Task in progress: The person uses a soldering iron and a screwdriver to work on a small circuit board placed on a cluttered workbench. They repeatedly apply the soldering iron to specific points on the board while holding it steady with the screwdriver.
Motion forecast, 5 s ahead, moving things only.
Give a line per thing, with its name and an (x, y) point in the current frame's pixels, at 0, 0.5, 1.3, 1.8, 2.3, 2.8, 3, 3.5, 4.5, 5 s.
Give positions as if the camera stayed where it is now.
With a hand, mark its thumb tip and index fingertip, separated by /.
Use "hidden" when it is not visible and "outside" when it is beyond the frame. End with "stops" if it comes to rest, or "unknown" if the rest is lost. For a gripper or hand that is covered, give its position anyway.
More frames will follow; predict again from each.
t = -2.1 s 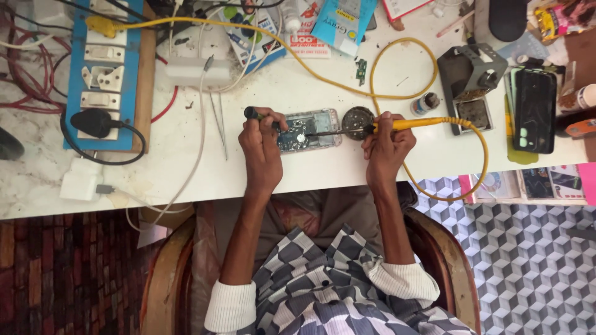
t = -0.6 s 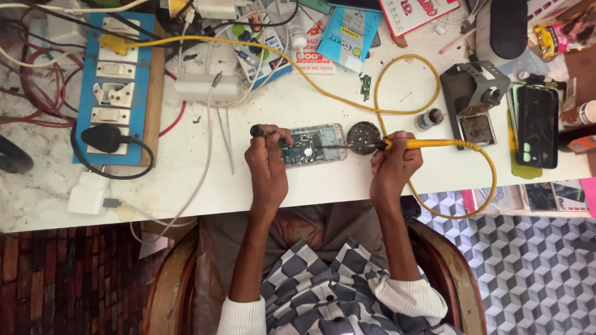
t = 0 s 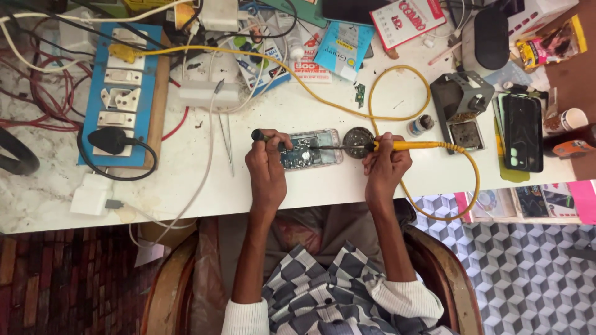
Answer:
right hand: (390, 133)/(376, 142) (395, 135)/(381, 143) (382, 134)/(372, 140) (385, 138)/(381, 140) (386, 140)/(380, 144) (384, 140)/(381, 140) (399, 142)/(385, 143) (389, 142)/(382, 146) (382, 140)/(377, 147) (381, 140)/(376, 146)

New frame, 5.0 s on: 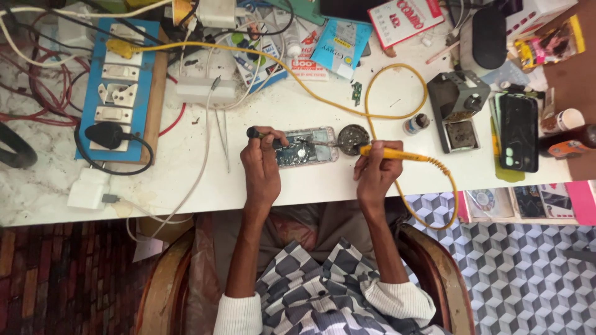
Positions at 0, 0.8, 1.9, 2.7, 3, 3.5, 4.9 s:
yellow soldering iron: (377, 152) (380, 147) (379, 150) (386, 151) (430, 156) (426, 159) (421, 159)
dark-handled screwdriver: (258, 135) (255, 138) (261, 140) (272, 140) (272, 140) (269, 140) (265, 139)
left hand: (268, 133)/(277, 137) (268, 136)/(276, 140) (273, 138)/(281, 143) (281, 141)/(289, 144) (283, 138)/(290, 142) (282, 136)/(288, 142) (277, 136)/(284, 142)
right hand: (379, 142)/(374, 147) (378, 137)/(375, 144) (377, 141)/(374, 149) (387, 140)/(381, 148) (440, 150)/(426, 152) (433, 150)/(421, 152) (430, 150)/(418, 152)

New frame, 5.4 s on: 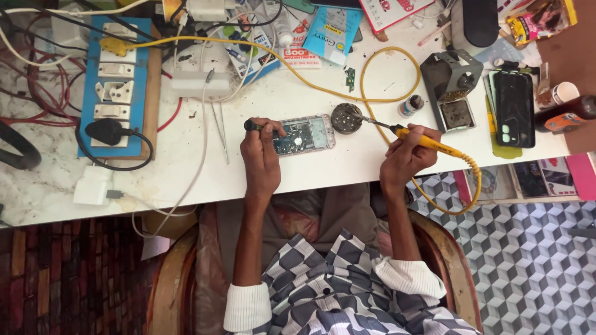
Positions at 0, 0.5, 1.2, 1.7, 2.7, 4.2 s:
yellow soldering iron: (413, 137) (411, 132) (407, 126) (403, 121) (419, 135) (383, 134)
round dark metal tin: (346, 118) (346, 115) (345, 105) (347, 111) stops
right hand: (420, 128)/(410, 131) (420, 124)/(407, 125) (415, 118)/(401, 120) (409, 114)/(395, 114) (430, 123)/(413, 130) (391, 125)/(375, 129)

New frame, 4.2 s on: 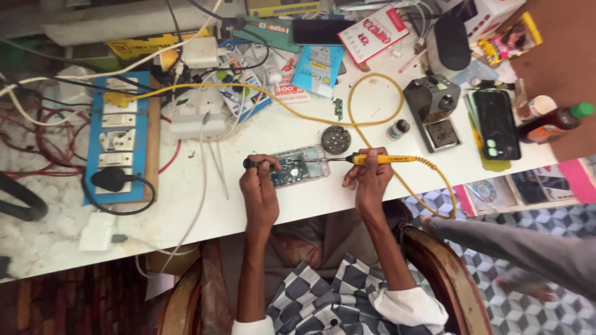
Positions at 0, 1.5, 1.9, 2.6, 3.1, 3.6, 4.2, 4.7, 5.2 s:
dark-handled screwdriver: (253, 164) (252, 165) (251, 165) (252, 165) (267, 164) (255, 146) (260, 151) stops
left hand: (264, 159)/(274, 165) (263, 160)/(272, 166) (263, 161)/(271, 166) (263, 162)/(271, 167) (276, 162)/(283, 167) (265, 143)/(274, 145) (268, 149)/(277, 152) stops
right hand: (375, 150)/(361, 155) (370, 151)/(357, 156) (370, 150)/(358, 157) (372, 151)/(359, 157) (368, 152)/(358, 158) (363, 153)/(358, 162) stops

